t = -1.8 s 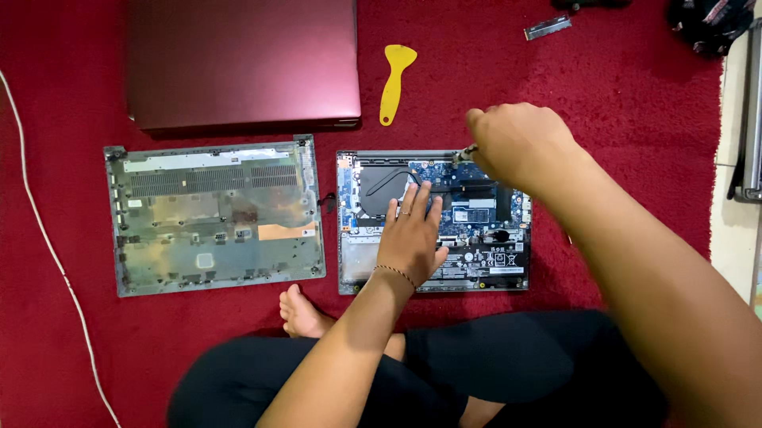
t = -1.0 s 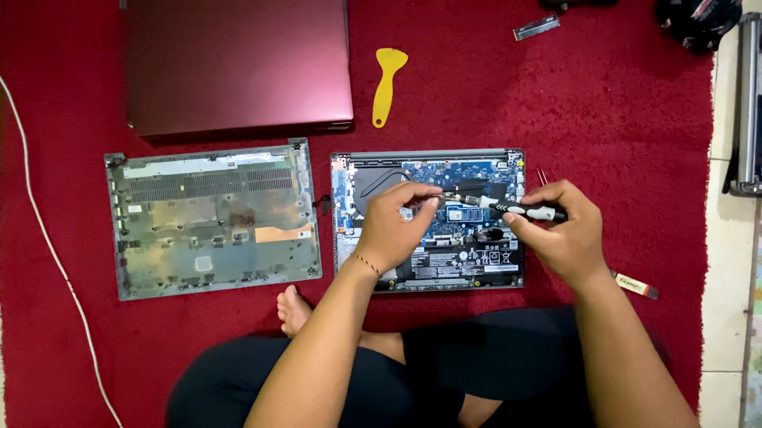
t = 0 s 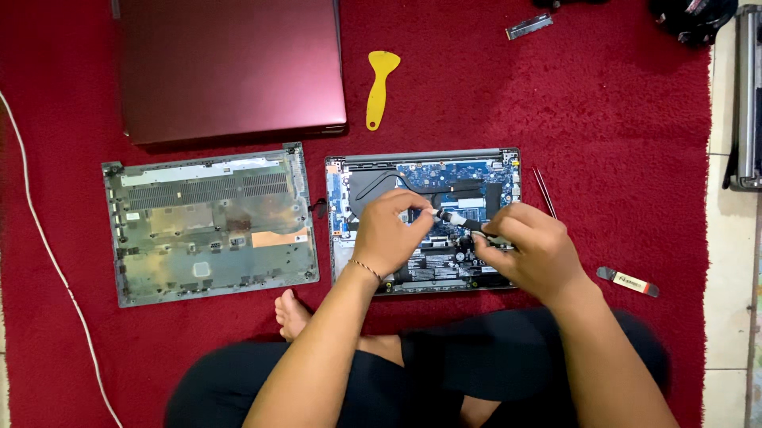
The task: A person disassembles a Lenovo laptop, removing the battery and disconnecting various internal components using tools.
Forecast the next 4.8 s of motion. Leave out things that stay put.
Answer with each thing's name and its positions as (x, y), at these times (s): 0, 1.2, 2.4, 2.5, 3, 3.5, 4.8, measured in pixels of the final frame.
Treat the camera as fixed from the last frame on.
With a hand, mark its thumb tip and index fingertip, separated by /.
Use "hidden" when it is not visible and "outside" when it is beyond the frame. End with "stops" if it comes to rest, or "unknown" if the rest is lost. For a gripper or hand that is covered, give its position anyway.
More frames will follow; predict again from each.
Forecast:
black and white precision screwdriver: (476, 227) (516, 223) (573, 205) (574, 202) (559, 200) (556, 199) (533, 194)
left hand: (428, 213)/(432, 212) (441, 227)/(431, 215) (453, 263)/(457, 230) (447, 271)/(452, 234) (443, 270)/(447, 236) stops
right hand: (482, 233)/(486, 235) (534, 220)/(547, 219) (581, 206)/(594, 203) (583, 206)/(596, 206) (563, 203)/(579, 204) (562, 205)/(572, 204) (523, 196)/(550, 177)

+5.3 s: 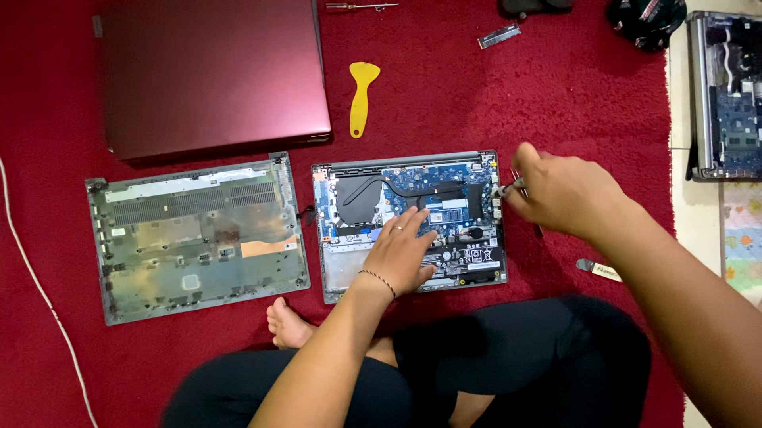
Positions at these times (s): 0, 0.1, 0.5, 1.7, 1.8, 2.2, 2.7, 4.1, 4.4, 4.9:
black and white precision screwdriver: (516, 185) (508, 190) (509, 188) (511, 187) (512, 187) (513, 184) (513, 183) (528, 182) (537, 191) (537, 191)
left hand: (434, 270)/(434, 237) (434, 269)/(434, 237) (437, 270)/(434, 236) (435, 270)/(435, 236) (436, 270)/(435, 237) (435, 269)/(436, 237) (396, 221)/(405, 201) (305, 240)/(290, 213) (329, 247)/(321, 234) (317, 235)/(319, 224)
right hand: (508, 192)/(525, 172) (521, 185)/(538, 181) (512, 190)/(533, 176) (511, 175)/(537, 165) (507, 166)/(546, 185) (509, 183)/(534, 171) (505, 187)/(528, 174) (540, 201)/(540, 196) (472, 225)/(472, 221) (442, 230)/(446, 228)

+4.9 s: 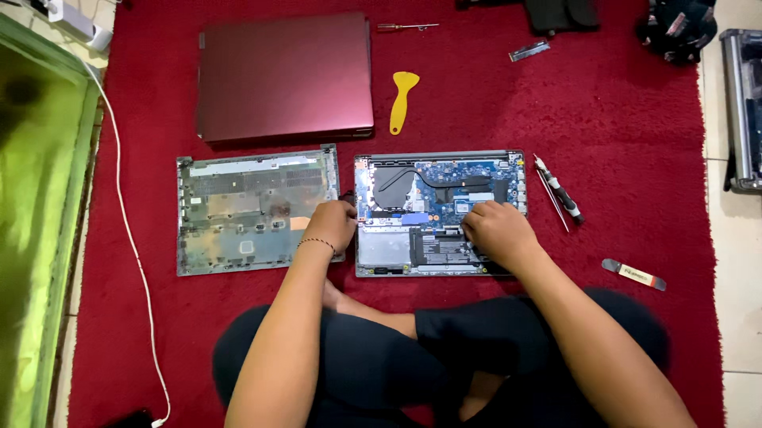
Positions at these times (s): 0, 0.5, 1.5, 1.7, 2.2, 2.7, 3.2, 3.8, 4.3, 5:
black and white precision screwdriver: (560, 191) (560, 191) (560, 191) (560, 191) (560, 191) (560, 191) (550, 188) (573, 162) (546, 172) (506, 193)
left hand: (352, 221)/(355, 213) (314, 211)/(315, 205) (361, 222)/(357, 221) (374, 230)/(372, 220) (400, 260)/(411, 239) (359, 230)/(359, 231) (299, 226)/(303, 228) (316, 227)/(319, 232) (303, 243)/(296, 238) (322, 255)/(321, 253)
right hand: (467, 226)/(470, 225) (470, 230)/(470, 226) (516, 209)/(526, 191) (509, 243)/(531, 197) (507, 243)/(525, 199) (529, 213)/(536, 196) (549, 204)/(561, 204) (580, 174)/(582, 172) (551, 185)/(568, 181) (518, 204)/(525, 194)

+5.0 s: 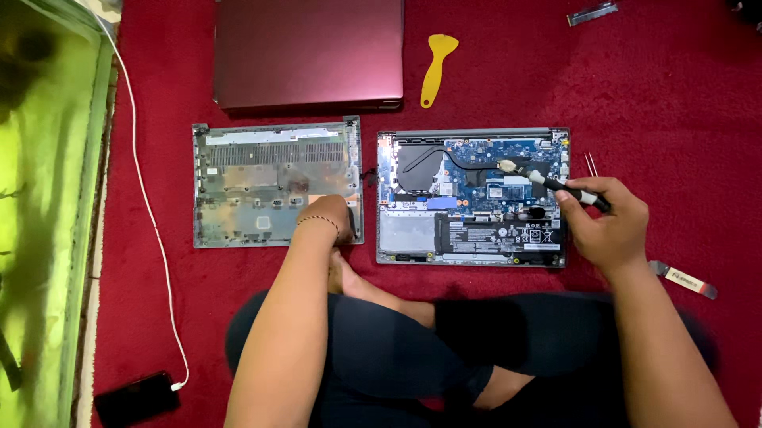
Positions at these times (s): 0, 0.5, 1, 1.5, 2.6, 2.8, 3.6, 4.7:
black and white precision screwdriver: (554, 185) (554, 186) (555, 186) (555, 184) (560, 186) (555, 198) (549, 218) (544, 212)
left hand: (341, 236)/(340, 234) (343, 237)/(338, 233) (332, 233)/(335, 236) (336, 231)/(339, 235) (385, 223)/(381, 225) (435, 215)/(430, 214) (460, 223)/(450, 205) (430, 216)/(433, 215)
right hand: (563, 196)/(572, 185) (563, 195)/(572, 184) (563, 195)/(573, 184) (563, 195)/(571, 184) (566, 192)/(583, 180) (560, 215)/(573, 197) (557, 219)/(579, 220) (555, 216)/(568, 211)

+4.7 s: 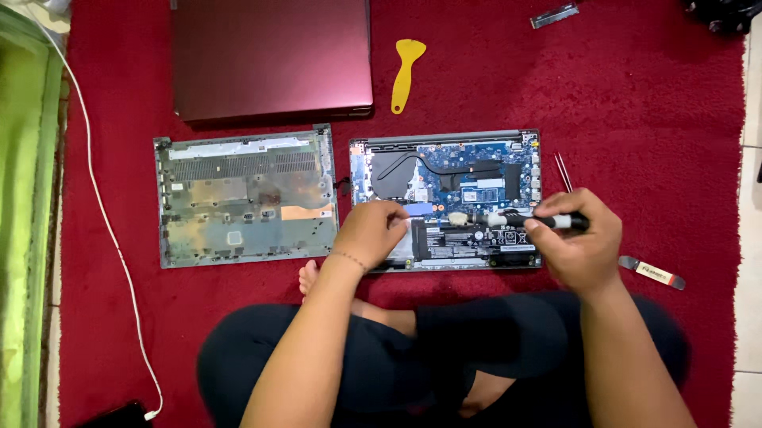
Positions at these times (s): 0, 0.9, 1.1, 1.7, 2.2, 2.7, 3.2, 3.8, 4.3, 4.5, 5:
black and white precision screwdriver: (516, 220) (458, 223) (455, 224) (446, 226) (421, 225) (419, 215) (416, 214) (420, 221) (445, 224) (476, 223) (483, 219)
left hand: (406, 223)/(410, 221) (406, 228)/(408, 230) (408, 229)/(411, 228) (409, 230)/(410, 228) (404, 235)/(406, 228) (437, 240)/(430, 186) (435, 236)/(430, 164) (354, 219)/(346, 181) (307, 243)/(303, 240) (301, 240)/(296, 232) (313, 227)/(310, 233)
right hand: (528, 220)/(541, 214) (461, 224)/(464, 220) (458, 225)/(461, 223) (448, 229)/(452, 225) (431, 230)/(441, 228) (441, 218)/(447, 208) (426, 225)/(435, 211) (428, 223)/(432, 212) (437, 224)/(454, 222) (474, 224)/(493, 224) (485, 213)/(496, 210)

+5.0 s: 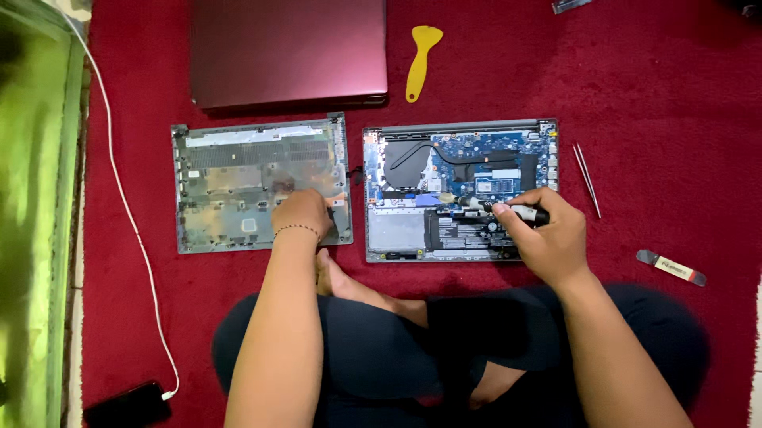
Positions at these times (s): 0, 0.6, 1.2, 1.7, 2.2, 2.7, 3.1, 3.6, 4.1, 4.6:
black and white precision screwdriver: (497, 209) (525, 212) (526, 208) (530, 219) (602, 202) (605, 212) (605, 233) (601, 233) (599, 233) (589, 235)
left hand: (325, 217)/(322, 222) (441, 218)/(437, 208) (447, 221)/(439, 209) (450, 229)/(448, 217) (480, 269)/(492, 236) (522, 260)/(538, 238) (523, 264)/(538, 238) (515, 276)/(534, 242) (515, 275)/(535, 241) (523, 266)/(539, 240)
right hand: (499, 204)/(511, 200) (529, 210)/(548, 203) (532, 206)/(551, 200) (533, 219)/(552, 212) (603, 209)/(625, 203) (602, 217)/(625, 213) (602, 235)/(623, 233) (599, 239)/(618, 230) (598, 241)/(617, 231) (584, 237)/(623, 234)

